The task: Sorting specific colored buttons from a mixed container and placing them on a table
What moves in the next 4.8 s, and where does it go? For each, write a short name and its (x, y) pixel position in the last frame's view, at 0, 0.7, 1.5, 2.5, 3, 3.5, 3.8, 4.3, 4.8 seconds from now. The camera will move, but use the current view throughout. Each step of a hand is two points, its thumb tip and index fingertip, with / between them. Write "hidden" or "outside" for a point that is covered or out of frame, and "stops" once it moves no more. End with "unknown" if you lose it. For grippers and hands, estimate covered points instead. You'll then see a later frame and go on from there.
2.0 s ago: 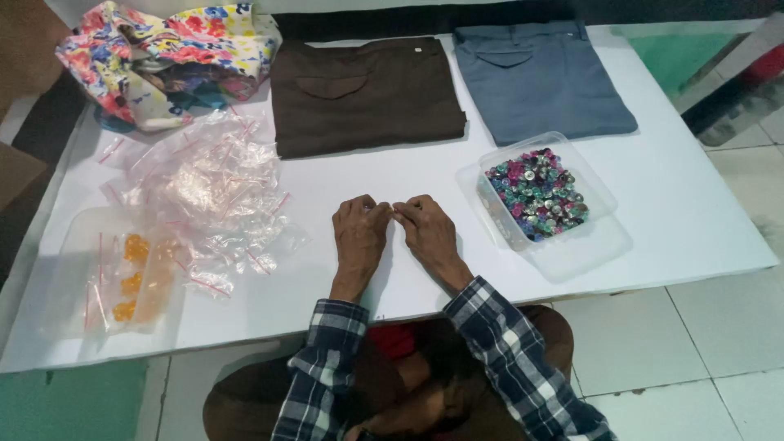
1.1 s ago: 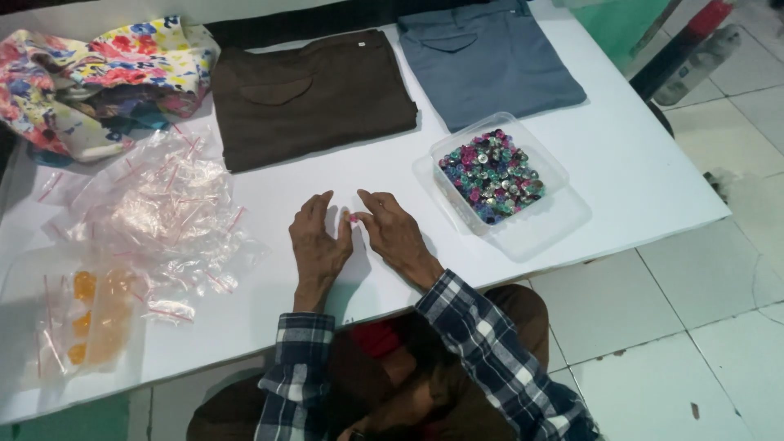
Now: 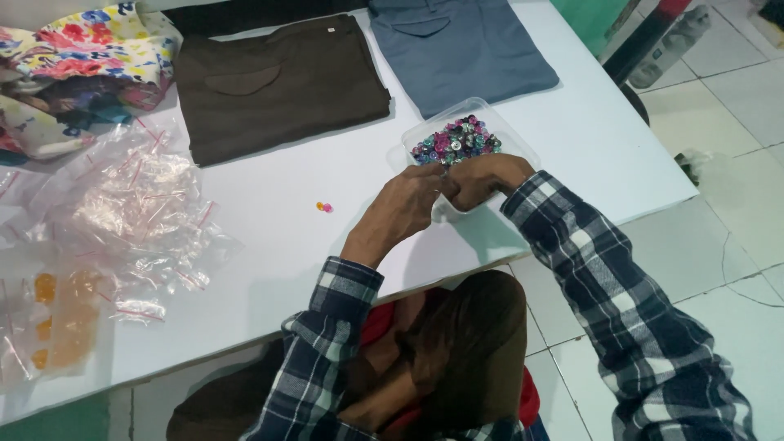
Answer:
left hand: (439, 194)/(445, 193) (442, 189)/(448, 191) (462, 180)/(472, 162) (460, 168)/(468, 160) (459, 159)/(461, 151) (449, 156)/(455, 145) (451, 155)/(454, 145) (454, 154)/(455, 145) (470, 171)/(476, 150)
right hand: (459, 201)/(457, 209) (459, 204)/(455, 207) (474, 163)/(466, 161) (487, 176)/(471, 173) (473, 201)/(476, 205) (465, 198)/(467, 194) (462, 197)/(466, 202) (463, 211)/(457, 212) (480, 157)/(470, 161)

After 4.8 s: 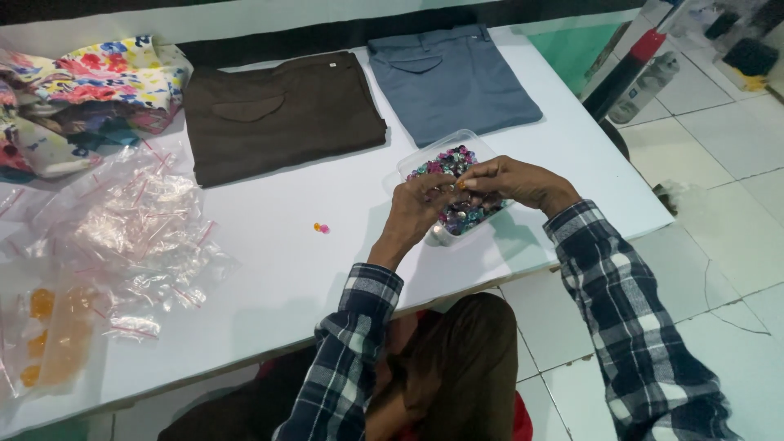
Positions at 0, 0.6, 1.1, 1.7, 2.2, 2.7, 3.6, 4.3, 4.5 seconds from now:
orange button: (462, 185) (458, 191) (405, 207) (335, 228) (305, 242) (303, 242) (312, 236) stops
orange button: hidden hidden hidden (330, 232) (305, 243) (301, 243) (309, 230) stops
left hand: (454, 199)/(459, 179) (456, 200)/(459, 188) (461, 197)/(457, 187) (336, 234)/(325, 233) (304, 251)/(300, 242) (303, 248)/(300, 237) (437, 219)/(436, 219) (438, 219)/(431, 226) (435, 217)/(436, 221)
right hand: (464, 186)/(455, 190) (458, 196)/(454, 183) (455, 196)/(453, 184) (340, 232)/(335, 221) (314, 245)/(311, 231) (315, 243)/(311, 232) (470, 185)/(459, 187) (462, 202)/(461, 220) (455, 169)/(444, 171)

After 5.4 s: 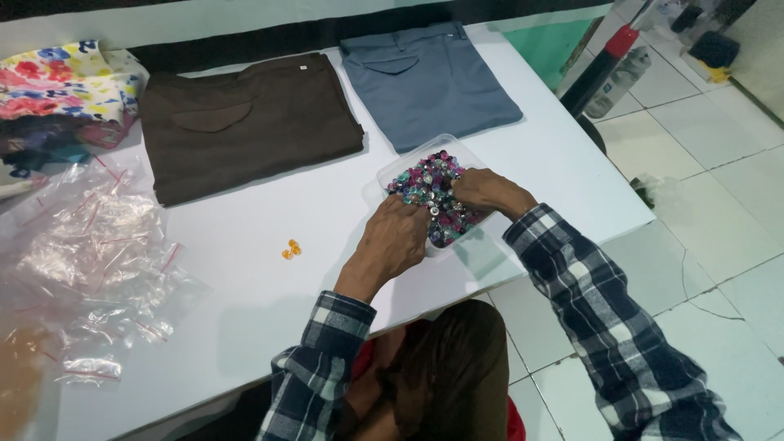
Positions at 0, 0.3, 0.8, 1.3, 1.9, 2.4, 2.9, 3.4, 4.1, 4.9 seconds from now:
left hand: (424, 223)/(422, 227) (423, 225)/(422, 227) (426, 225)/(423, 226) (425, 224)/(423, 228) (426, 225)/(424, 229) (426, 225)/(424, 229) (443, 202)/(436, 187) (445, 198)/(442, 186) (428, 201)/(435, 189) (430, 201)/(435, 193)
right hand: (451, 187)/(464, 194) (452, 191)/(465, 198) (447, 195)/(452, 189) (447, 182)/(436, 174) (465, 200)/(469, 195) (451, 199)/(450, 193) (444, 186)/(445, 185) (442, 189)/(446, 178) (468, 197)/(455, 191) (474, 211)/(474, 200)

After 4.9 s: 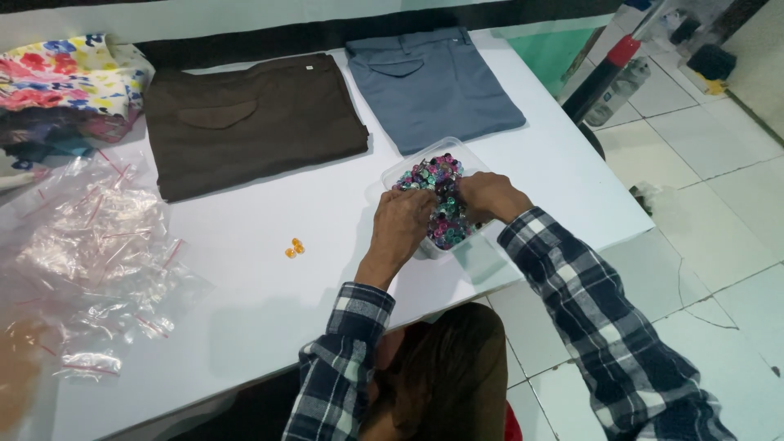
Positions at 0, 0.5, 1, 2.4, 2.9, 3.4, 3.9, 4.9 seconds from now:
left hand: (431, 206)/(436, 198) (431, 208)/(437, 197) (436, 208)/(437, 197) (286, 264)/(279, 253) (284, 264)/(282, 249) (285, 268)/(287, 252) stops
right hand: (475, 216)/(474, 205) (453, 206)/(449, 193) (443, 204)/(438, 193) (299, 261)/(300, 232) (296, 262)/(294, 238) (296, 267)/(293, 244) (295, 267)/(297, 241) (297, 272)/(298, 231)

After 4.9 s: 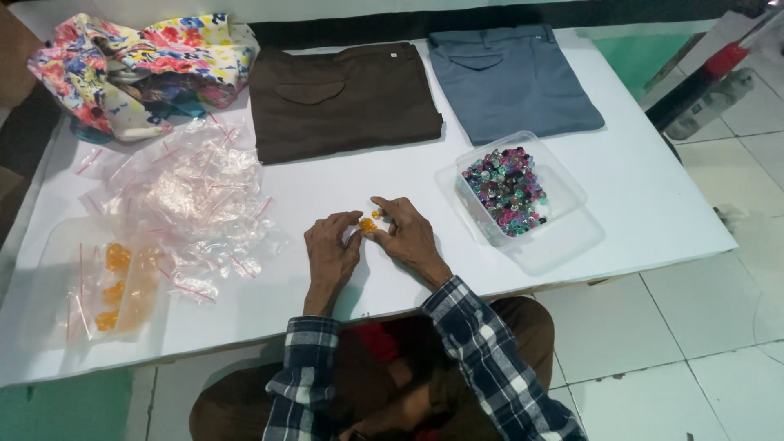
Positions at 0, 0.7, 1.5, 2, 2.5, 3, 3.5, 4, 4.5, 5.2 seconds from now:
left hand: (359, 233)/(361, 216) (441, 209)/(443, 197) (494, 213)/(492, 215) (493, 208)/(490, 212) (491, 215)/(486, 216) (494, 202)/(493, 204) (483, 207)/(489, 204) (481, 200)/(480, 195) (478, 196)/(478, 192) (492, 184)/(498, 182)
right hand: (369, 235)/(374, 198) (472, 186)/(468, 174) (536, 201)/(537, 190) (519, 225)/(504, 234) (520, 213)/(505, 209) (523, 202)/(516, 199) (525, 212)/(522, 206) (504, 211)/(495, 194) (501, 208)/(497, 200) (520, 194)/(511, 189)

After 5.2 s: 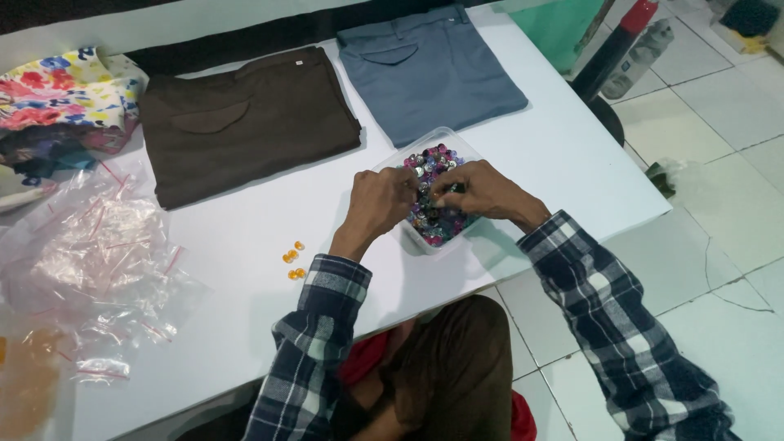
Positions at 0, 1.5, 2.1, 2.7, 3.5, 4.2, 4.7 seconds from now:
orange button: hidden hidden (417, 173) (271, 263) (273, 272) (279, 269) (280, 263)
orange button: hidden hidden hidden (322, 269) (295, 261) stops
left hand: (408, 194)/(415, 190) (417, 186)/(424, 178) (417, 170)/(412, 162) (276, 270)/(265, 261) (285, 284)/(270, 264) (285, 277)/(277, 247) (281, 272)/(275, 249)
right hand: (436, 202)/(427, 197) (432, 224)/(439, 220) (438, 184)/(432, 171) (319, 273)/(316, 260) (301, 272)/(297, 250) (291, 266)/(278, 245) (290, 271)/(281, 249)

